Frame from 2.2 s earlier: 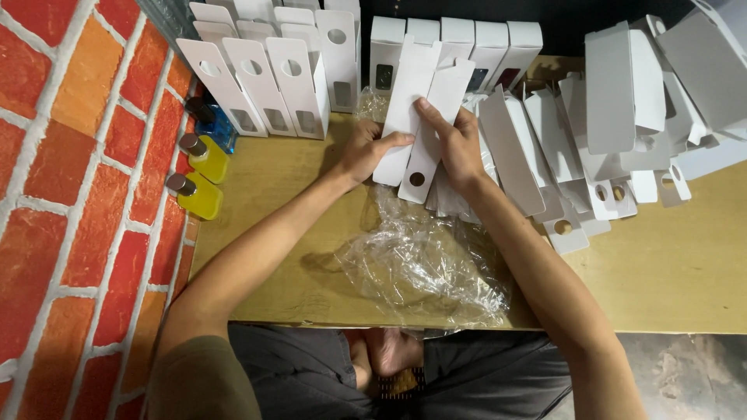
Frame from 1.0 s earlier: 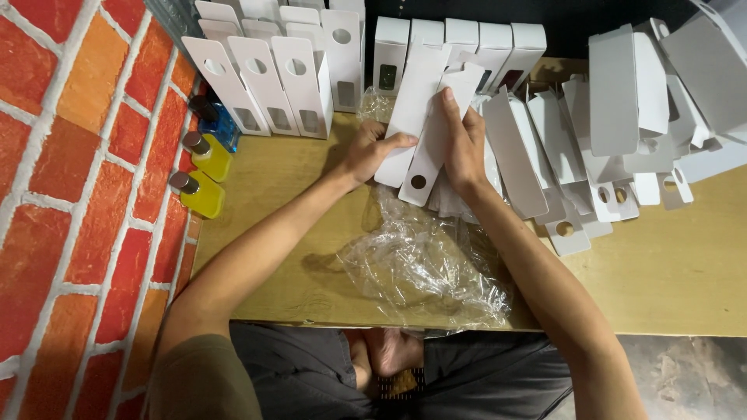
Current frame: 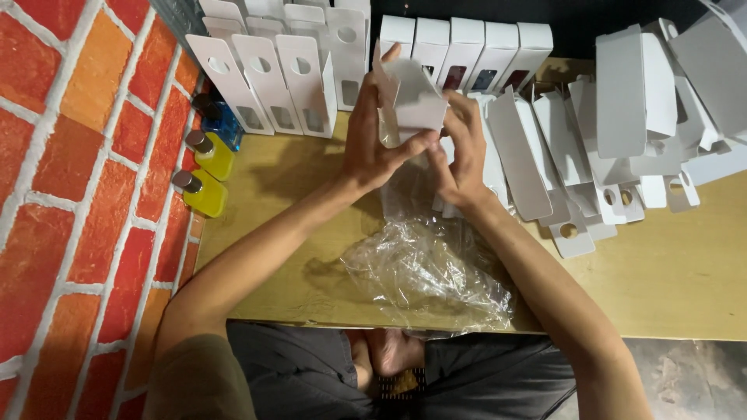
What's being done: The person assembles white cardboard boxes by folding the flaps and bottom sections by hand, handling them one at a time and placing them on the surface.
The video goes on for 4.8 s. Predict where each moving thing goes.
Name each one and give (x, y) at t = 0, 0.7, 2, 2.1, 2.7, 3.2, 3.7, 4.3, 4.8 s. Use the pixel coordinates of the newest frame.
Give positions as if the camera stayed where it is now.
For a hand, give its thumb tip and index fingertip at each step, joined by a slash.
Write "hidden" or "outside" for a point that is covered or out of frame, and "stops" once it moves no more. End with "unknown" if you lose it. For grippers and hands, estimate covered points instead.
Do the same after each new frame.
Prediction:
white cardboard window box: (414, 103) (419, 124) (424, 124) (424, 124) (427, 127) (425, 127) (429, 135) (425, 136) (424, 131)
left hand: (425, 141)/(389, 57) (437, 143)/(418, 93) (423, 141)/(420, 94) (425, 142)/(423, 91) (406, 125)/(431, 102) (420, 137)/(435, 106) (420, 147)/(438, 118) (419, 147)/(429, 113) (410, 137)/(433, 98)
right hand: (433, 140)/(431, 104) (451, 152)/(448, 114) (453, 150)/(432, 88) (442, 145)/(432, 92) (451, 139)/(429, 98) (437, 146)/(428, 100) (450, 141)/(429, 108) (457, 140)/(421, 109) (427, 144)/(420, 100)

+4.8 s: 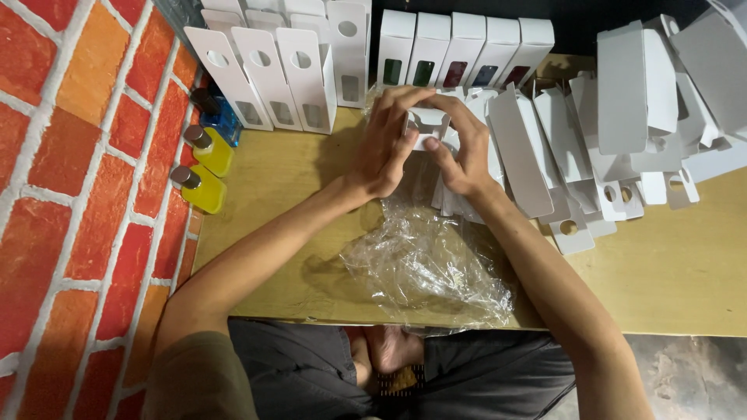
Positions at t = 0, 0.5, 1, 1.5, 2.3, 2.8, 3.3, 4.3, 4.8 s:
white cardboard window box: (426, 126) (420, 133) (419, 135) (419, 134) (419, 134) (419, 135) (419, 134) (409, 128) (409, 133)
left hand: (412, 132)/(435, 93) (401, 142)/(425, 98) (403, 145)/(424, 97) (407, 141)/(423, 96) (407, 144)/(425, 98) (406, 144)/(423, 99) (406, 144)/(423, 98) (397, 133)/(410, 87) (406, 138)/(419, 107)
right hand: (429, 139)/(422, 95) (421, 142)/(415, 109) (418, 143)/(412, 113) (411, 147)/(406, 112) (419, 146)/(409, 114) (419, 147)/(409, 114) (416, 145)/(408, 111) (437, 147)/(406, 115) (420, 141)/(406, 119)

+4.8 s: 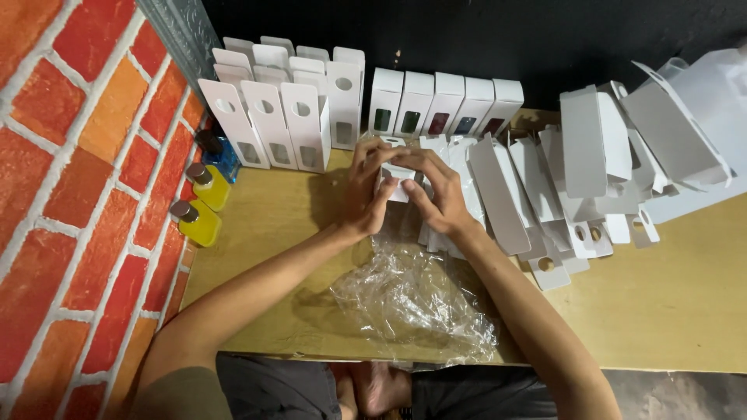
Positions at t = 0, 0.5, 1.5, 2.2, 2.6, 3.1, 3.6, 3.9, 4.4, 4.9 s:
left hand: (394, 179)/(407, 152) (392, 178)/(407, 150) (386, 176)/(403, 156) (406, 178)/(411, 139) (406, 193)/(413, 153) (412, 187)/(409, 156) (401, 189)/(409, 155) (405, 197)/(411, 153) (419, 191)/(414, 143) (411, 193)/(414, 149)
right hand: (407, 183)/(395, 163) (406, 181)/(392, 162) (417, 176)/(389, 162) (432, 180)/(408, 153) (412, 179)/(404, 162) (399, 190)/(404, 162) (403, 184)/(403, 162) (401, 184)/(399, 159) (402, 192)/(400, 163) (406, 182)/(397, 163)

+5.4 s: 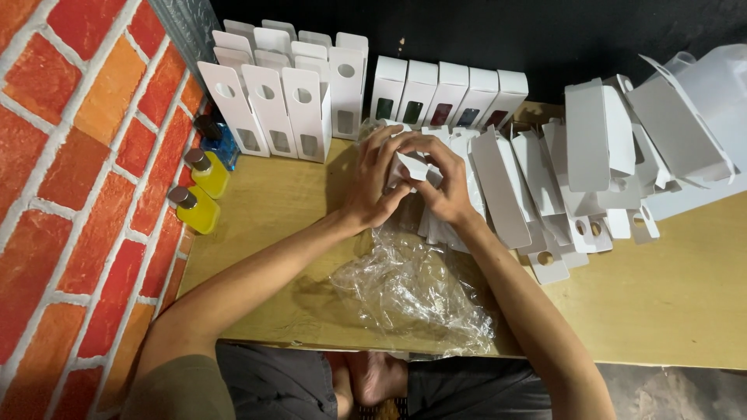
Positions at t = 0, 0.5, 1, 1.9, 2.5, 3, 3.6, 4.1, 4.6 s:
left hand: (410, 185)/(414, 134) (406, 185)/(416, 139) (401, 189)/(412, 138) (405, 180)/(412, 140) (403, 173)/(410, 139) (403, 176)/(410, 136) (396, 166)/(408, 139) (393, 163)/(409, 132) (391, 160)/(407, 134)
right hand: (404, 169)/(401, 151) (405, 168)/(402, 153) (407, 163)/(405, 150) (406, 161)/(405, 150) (411, 166)/(405, 153) (414, 170)/(402, 152) (422, 173)/(401, 151) (417, 170)/(403, 146) (406, 167)/(401, 147)

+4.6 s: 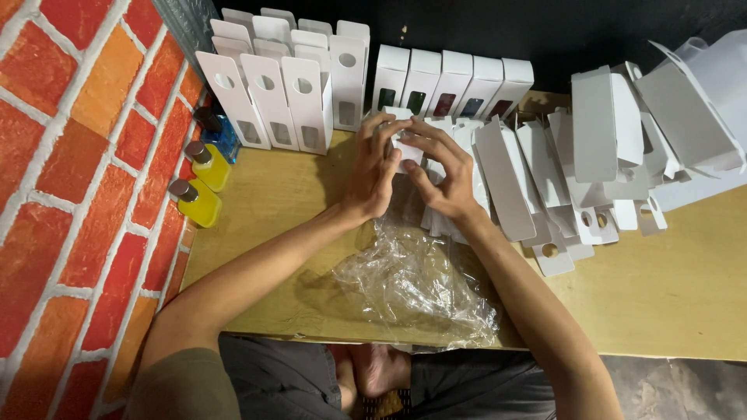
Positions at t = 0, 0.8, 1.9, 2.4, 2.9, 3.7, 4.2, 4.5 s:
left hand: (393, 152)/(408, 125) (397, 156)/(409, 128) (397, 161)/(410, 124) (396, 163)/(411, 125) stops

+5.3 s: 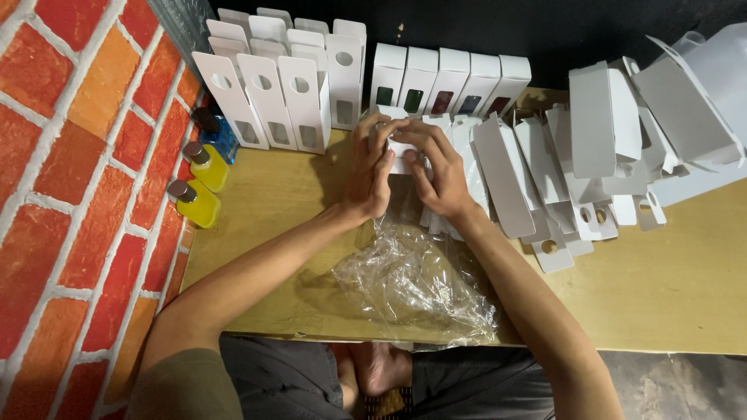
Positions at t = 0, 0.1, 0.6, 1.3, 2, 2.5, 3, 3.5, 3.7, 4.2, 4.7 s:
white cardboard window box: (400, 148) (401, 147) (394, 142) (398, 146) (403, 137) (423, 114) (400, 98) (417, 96) (415, 94) (402, 94) (401, 94)
left hand: (385, 153)/(403, 124) (385, 152)/(404, 122) (374, 153)/(396, 112) (427, 178)/(395, 111) (405, 169)/(381, 115) (404, 156)/(383, 118) (420, 159)/(397, 139) (411, 155)/(395, 126) (406, 145)/(395, 120) (394, 132)/(390, 116) (392, 134)/(388, 117)
right hand: (413, 152)/(396, 137) (412, 154)/(397, 134) (425, 148)/(399, 124) (421, 147)/(400, 126) (434, 137)/(441, 105) (438, 126)/(440, 129) (407, 146)/(433, 104) (410, 142)/(420, 104) (412, 140)/(419, 105) (391, 171)/(428, 89) (398, 154)/(423, 102)

